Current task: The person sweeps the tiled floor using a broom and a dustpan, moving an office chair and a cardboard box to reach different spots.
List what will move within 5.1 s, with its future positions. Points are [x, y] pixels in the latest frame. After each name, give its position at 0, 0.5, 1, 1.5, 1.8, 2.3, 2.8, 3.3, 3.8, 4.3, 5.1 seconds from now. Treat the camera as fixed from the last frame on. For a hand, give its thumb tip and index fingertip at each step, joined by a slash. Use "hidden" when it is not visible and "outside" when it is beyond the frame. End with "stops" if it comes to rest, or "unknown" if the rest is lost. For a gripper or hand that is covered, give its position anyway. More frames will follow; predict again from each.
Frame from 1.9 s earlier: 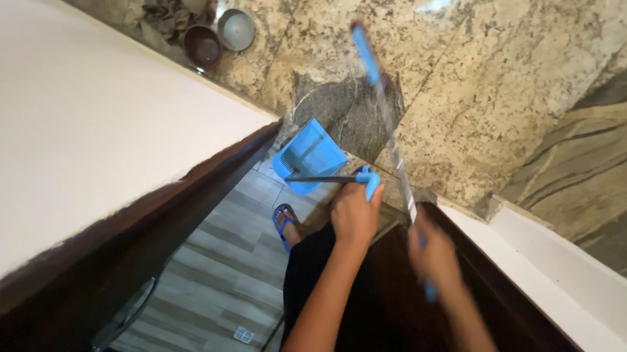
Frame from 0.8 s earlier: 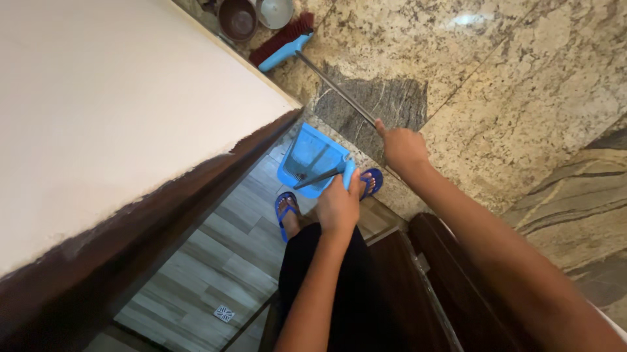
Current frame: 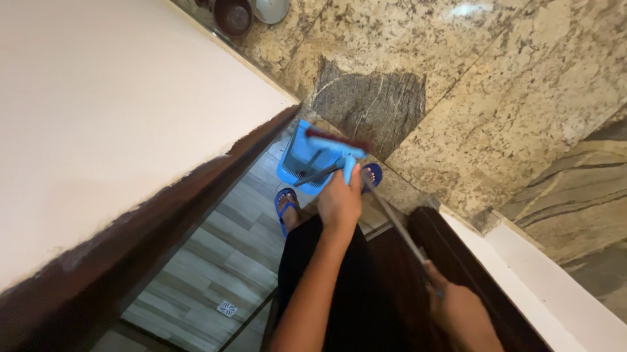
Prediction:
blue broom with red bristles: [380, 203] [386, 126] [380, 213] [432, 203] [331, 212] [353, 280] [274, 261] [357, 263] [244, 268] outside outside
blue long-handled dustpan: [310, 161] [302, 174] [316, 180] [309, 204] [287, 203] [286, 232] [273, 234] [254, 258] [207, 254] [175, 328] outside
left hand: [357, 168]/[348, 180] [337, 191]/[325, 203] [337, 196]/[324, 203] [318, 227]/[308, 223] [339, 210]/[322, 209] [322, 262]/[306, 251] [320, 296]/[307, 285] [274, 304]/[264, 292] [249, 253]/[241, 249] [180, 349]/[185, 328] outside
right hand: [429, 288]/[426, 265] [399, 230]/[404, 206] [401, 316]/[407, 292] [399, 257]/[400, 255] [300, 281]/[305, 275] [305, 340]/[317, 330] [242, 330]/[247, 314] [318, 311]/[327, 302] [232, 318]/[244, 303] outside outside

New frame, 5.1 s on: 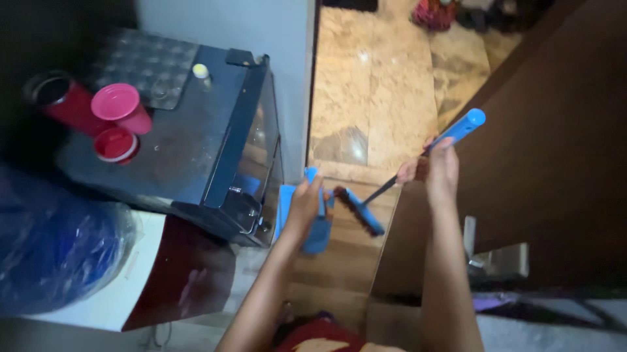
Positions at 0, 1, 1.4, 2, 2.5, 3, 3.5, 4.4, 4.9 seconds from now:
blue broom with red bristles: [384, 188] outside outside outside outside outside outside [157, 324] [147, 330]
blue long-handled dustpan: [306, 219] outside outside outside outside outside outside outside outside
left hand: [318, 173]/[324, 190] outside outside outside outside outside outside [116, 345]/[128, 341] outside
right hand: [456, 141]/[424, 146] [219, 337]/[233, 313] outside outside outside outside outside [156, 306]/[165, 308] [147, 307]/[159, 307]

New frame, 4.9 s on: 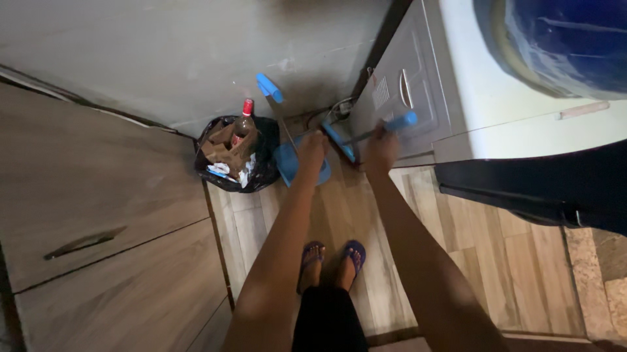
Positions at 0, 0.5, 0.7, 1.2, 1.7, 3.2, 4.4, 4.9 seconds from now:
blue broom with red bristles: [361, 138] [356, 91] [353, 92] [357, 136] [357, 136] hidden hidden hidden
left hand: [319, 127]/[325, 134] [325, 103]/[332, 108] [322, 105]/[329, 114] [329, 155]/[331, 135] unknown
right hand: [382, 121]/[381, 132] [355, 46]/[381, 39] [359, 66]/[384, 53] [380, 185]/[385, 163] outside unknown

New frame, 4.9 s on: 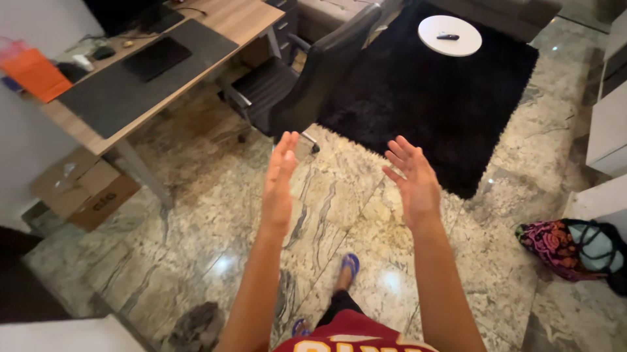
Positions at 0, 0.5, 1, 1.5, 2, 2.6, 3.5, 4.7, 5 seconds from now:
black office chair: [294, 86] [294, 86] [294, 86] [302, 79] [309, 51] [317, 13] outside hidden hidden
left hand: [288, 155]/[288, 133] [325, 46]/[317, 37] [340, 7]/outside [356, 35]/[344, 13] [363, 20]/[352, 3] [353, 15]/outside outside [616, 30]/[618, 32] outside
right hand: [421, 148]/[401, 136] [405, 37]/[389, 38] outside outside outside outside outside outside outside

